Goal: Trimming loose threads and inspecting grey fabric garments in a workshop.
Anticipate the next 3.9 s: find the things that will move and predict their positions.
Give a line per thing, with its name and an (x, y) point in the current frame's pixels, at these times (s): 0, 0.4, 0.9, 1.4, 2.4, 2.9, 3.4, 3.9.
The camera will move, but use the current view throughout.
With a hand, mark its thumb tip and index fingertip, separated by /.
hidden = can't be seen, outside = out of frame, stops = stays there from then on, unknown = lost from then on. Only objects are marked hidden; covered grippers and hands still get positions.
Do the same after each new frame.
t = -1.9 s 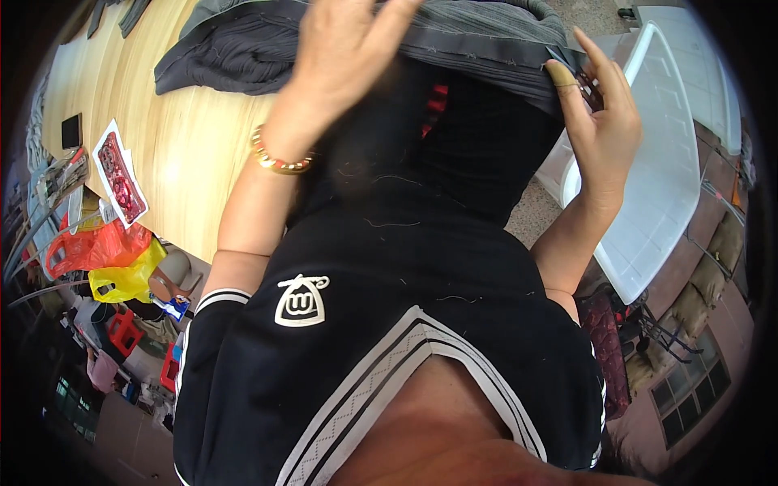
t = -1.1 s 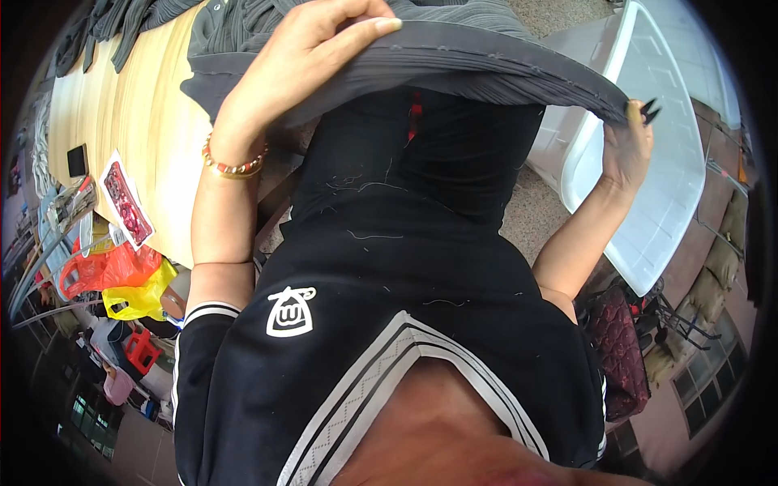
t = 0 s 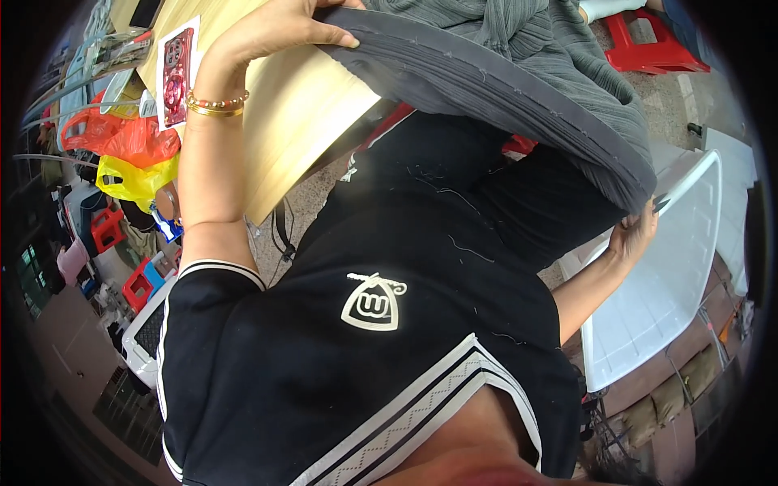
grey ribbed garment: (498, 67) (530, 81) (559, 91) (548, 96) (542, 86) (525, 72) (519, 74) (509, 64)
small thread snips: (656, 205) (694, 285) (662, 210) (619, 138) (591, 117) (591, 96) (583, 93) (575, 90)
left hand: (354, 43)/(362, 24) outside/(384, 1) (523, 27)/(526, 6) (543, 61)/(538, 56) (563, 50)/(569, 68) (553, 45)/(561, 62) (513, 59)/(526, 63) (500, 29)/(533, 29)
right hand: (648, 195)/(647, 195) (692, 274)/(688, 272) (654, 198)/(665, 194) (598, 134)/(624, 115) (575, 125)/(588, 94) (586, 103)/(598, 80) unknown

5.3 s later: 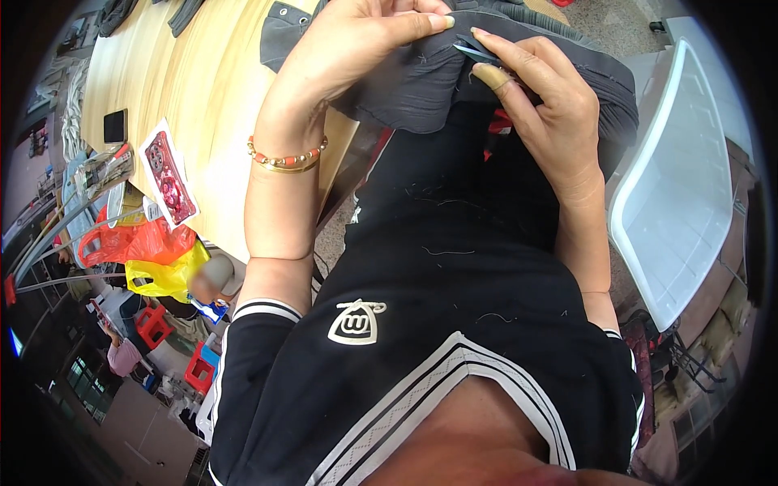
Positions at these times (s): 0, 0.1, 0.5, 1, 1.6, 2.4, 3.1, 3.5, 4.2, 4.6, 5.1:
grey ribbed garment: (447, 63) (447, 64) (448, 59) (449, 59) (454, 59) (453, 56) (466, 32) (459, 32) (463, 35) (465, 34) (464, 26)
small thread snips: (484, 56) (486, 57) (486, 58) (486, 58) (489, 61) (519, 40) (571, 46) (507, 52) (505, 53) (506, 49) (510, 43)
left hand: (443, 16)/outside (445, 16)/outside (449, 26)/outside (447, 21)/outside (452, 19)/outside (456, 5)/outside outside outside outside outside/(454, 3) outside/(457, 2)
right hand: (486, 75)/(476, 38) (487, 75)/(478, 38) (487, 76)/(478, 39) (490, 77)/(481, 40) (489, 77)/(481, 38) (485, 47)/(482, 27) (509, 43)/(516, 4) (487, 62)/(492, 18) (487, 67)/(495, 22) (487, 63)/(493, 20) (486, 65)/(496, 14)

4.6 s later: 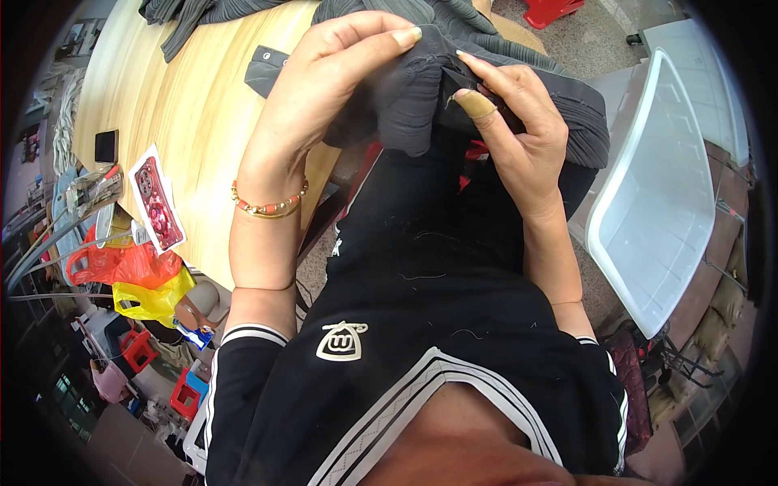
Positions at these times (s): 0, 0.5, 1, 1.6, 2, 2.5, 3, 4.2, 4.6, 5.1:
grey ribbed garment: (435, 73) (434, 65) outside (436, 64) (435, 82) (430, 76) (427, 86) (432, 79) (434, 80) (440, 75)
small thread snips: (474, 85) (477, 79) (472, 99) (492, 93) (489, 98) (484, 95) (464, 102) (465, 88) (467, 87) (472, 83)
left hand: (406, 35)/(426, 42) (412, 35)/(428, 42) (428, 65)/(418, 71) (434, 39)/(427, 46) (422, 31)/(427, 45) (419, 28)/(428, 44) (413, 36)/(422, 47) (417, 29)/(424, 38) (426, 31)/(430, 43) (413, 30)/(423, 32)
right hand: (456, 100)/(461, 58) (455, 102)/(465, 52) (450, 93)/(452, 75) (484, 94)/(475, 77) (457, 114)/(468, 69) (461, 106)/(467, 63) (452, 119)/(455, 76) (449, 106)/(460, 60) (450, 105)/(462, 59) (450, 99)/(466, 54)

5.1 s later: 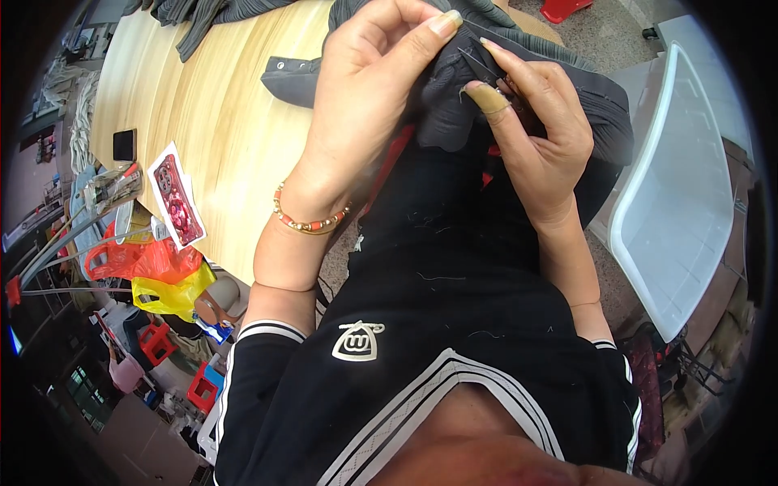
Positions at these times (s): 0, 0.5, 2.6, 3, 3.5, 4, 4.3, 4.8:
grey ribbed garment: (459, 68) (464, 70) (420, 70) (419, 72) (417, 74) (412, 77) (407, 74) (419, 72)
small thread snips: (492, 75) (509, 80) (466, 89) (463, 89) (462, 91) stops
left hand: (430, 23)/(440, 24) (434, 24)/(444, 21) (365, 54)/(390, 52) (369, 54)/(391, 51) (367, 54)/(394, 54) (372, 81)/(399, 75) (370, 75)/(395, 71) (388, 48)/(405, 50)
right hand: (470, 93)/(485, 46) (480, 81)/(491, 43) (445, 105)/(440, 63) (443, 107)/(437, 66) (441, 112)/(433, 68) (446, 105)/(437, 66) stops

